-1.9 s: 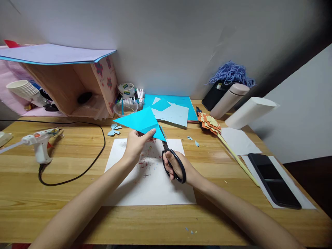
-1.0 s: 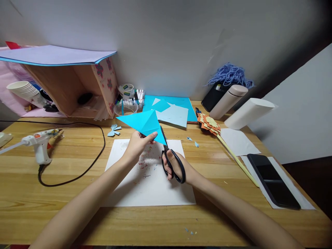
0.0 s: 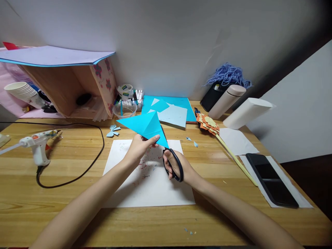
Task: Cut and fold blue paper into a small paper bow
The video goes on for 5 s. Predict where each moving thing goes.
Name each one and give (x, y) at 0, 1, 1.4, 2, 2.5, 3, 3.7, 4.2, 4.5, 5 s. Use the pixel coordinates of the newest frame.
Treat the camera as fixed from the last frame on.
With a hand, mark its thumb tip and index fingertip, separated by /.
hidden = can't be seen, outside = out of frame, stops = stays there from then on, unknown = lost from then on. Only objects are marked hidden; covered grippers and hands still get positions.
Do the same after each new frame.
blue folded paper: (147, 127) (150, 128) (151, 128) (151, 128) (138, 144) (142, 150) (151, 148) (144, 144) (147, 149) (152, 144)
black scissors: (169, 156) (170, 155) (171, 154) (171, 154) (197, 144) stops
left hand: (160, 136)/(156, 143) (156, 131)/(158, 143) (159, 132)/(160, 146) (159, 132)/(160, 146) (142, 146)/(141, 153) (139, 143)/(137, 151) (148, 164)/(146, 142) (135, 144)/(139, 144) (138, 146)/(142, 147) (137, 145)/(147, 145)
right hand: (164, 150)/(164, 162) (168, 148)/(164, 161) (168, 148)/(164, 159) (166, 148)/(165, 159) (190, 145)/(199, 150) unknown

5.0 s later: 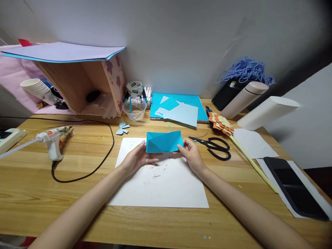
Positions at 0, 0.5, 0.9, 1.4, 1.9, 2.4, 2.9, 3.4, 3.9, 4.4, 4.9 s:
blue folded paper: (164, 142) (160, 148) (160, 150) (160, 150) (160, 151) (159, 151) (159, 151) (158, 152) (160, 156) (159, 160) (167, 154)
left hand: (149, 144)/(158, 144) (156, 151)/(150, 148) (156, 151)/(152, 148) (152, 146)/(147, 152) (148, 145)/(136, 153) (147, 144)/(136, 153) (146, 143)/(135, 153) (144, 143)/(139, 153) (147, 146)/(147, 151) (153, 150)/(151, 150) (164, 148)/(162, 150)
right hand: (177, 145)/(182, 149) (173, 149)/(178, 148) (173, 148)/(180, 143) (172, 148)/(175, 147) (174, 146)/(176, 149) (172, 147)/(178, 150) (171, 148)/(178, 151) (170, 151)/(171, 148) (167, 154)/(176, 155) (166, 157)/(174, 159) (171, 148)/(177, 153)

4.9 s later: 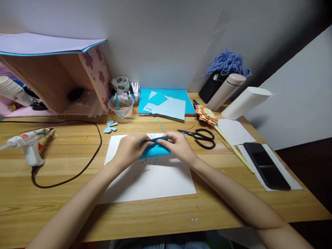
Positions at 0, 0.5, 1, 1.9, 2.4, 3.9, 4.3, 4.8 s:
right hand: (157, 142)/(164, 146) (158, 141)/(162, 146) (158, 141)/(160, 145) (155, 152)/(154, 147) (153, 148)/(153, 149) (157, 141)/(158, 142) (161, 137)/(164, 141) (164, 135)/(163, 138)

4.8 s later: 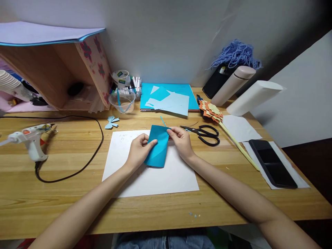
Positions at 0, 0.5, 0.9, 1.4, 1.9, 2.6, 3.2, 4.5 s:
blue folded paper: (158, 147) (155, 153) (153, 156) (153, 156) (153, 156) (154, 157) (155, 148) (159, 135)
left hand: (157, 140)/(152, 144) (155, 139)/(153, 141) (152, 136)/(151, 138) (154, 139)/(148, 131) (153, 138)/(149, 134) (154, 138)/(152, 135) (158, 142)/(155, 145) (156, 143)/(152, 142)
right hand: (167, 131)/(166, 134) (162, 136)/(164, 137) (160, 138)/(162, 139) (161, 138)/(164, 140) (160, 138)/(164, 139) (162, 135)/(162, 138) (162, 135)/(165, 140) (164, 132)/(165, 134)

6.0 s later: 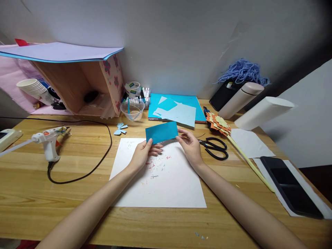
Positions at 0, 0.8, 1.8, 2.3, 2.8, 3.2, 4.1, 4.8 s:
blue folded paper: (162, 133) (162, 142) (164, 145) (162, 147) (157, 148) (159, 146) (161, 147) (157, 142)
left hand: (155, 138)/(160, 145) (153, 138)/(153, 143) (156, 145)/(153, 149) (153, 140)/(155, 151) (151, 138)/(151, 147) (154, 140)/(152, 150) (166, 155)/(164, 145) (163, 149)/(161, 148)
right hand: (178, 137)/(178, 130) (170, 156)/(164, 157) (167, 154)/(163, 151) (167, 155)/(158, 150) (167, 157)/(162, 154) (168, 152)/(169, 147) (167, 150)/(171, 143) (166, 152)/(168, 154)

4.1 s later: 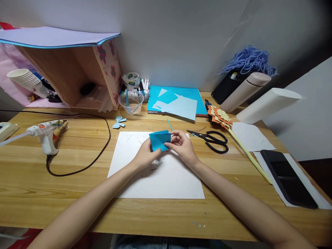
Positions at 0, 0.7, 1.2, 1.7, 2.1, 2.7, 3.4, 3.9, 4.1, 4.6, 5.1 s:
blue folded paper: (160, 140) (156, 135) (156, 139) (155, 142) (155, 140) (156, 139) (158, 149) (162, 151) (161, 147) stops
left hand: (165, 148)/(163, 139) (163, 142)/(161, 141) (161, 144)/(157, 146) (160, 146)/(153, 148) (161, 145)/(158, 145) (154, 132)/(150, 144) (156, 136)/(150, 147) (164, 145)/(160, 148) (161, 141)/(158, 145) (160, 139)/(158, 147) (160, 139)/(157, 148)
right hand: (166, 144)/(170, 136) (165, 146)/(168, 148) (168, 144)/(170, 143) (169, 145)/(172, 143) (168, 144)/(170, 142) (168, 142)/(168, 146) (164, 147)/(165, 144) (166, 143)/(163, 138) (166, 144)/(168, 140) stops

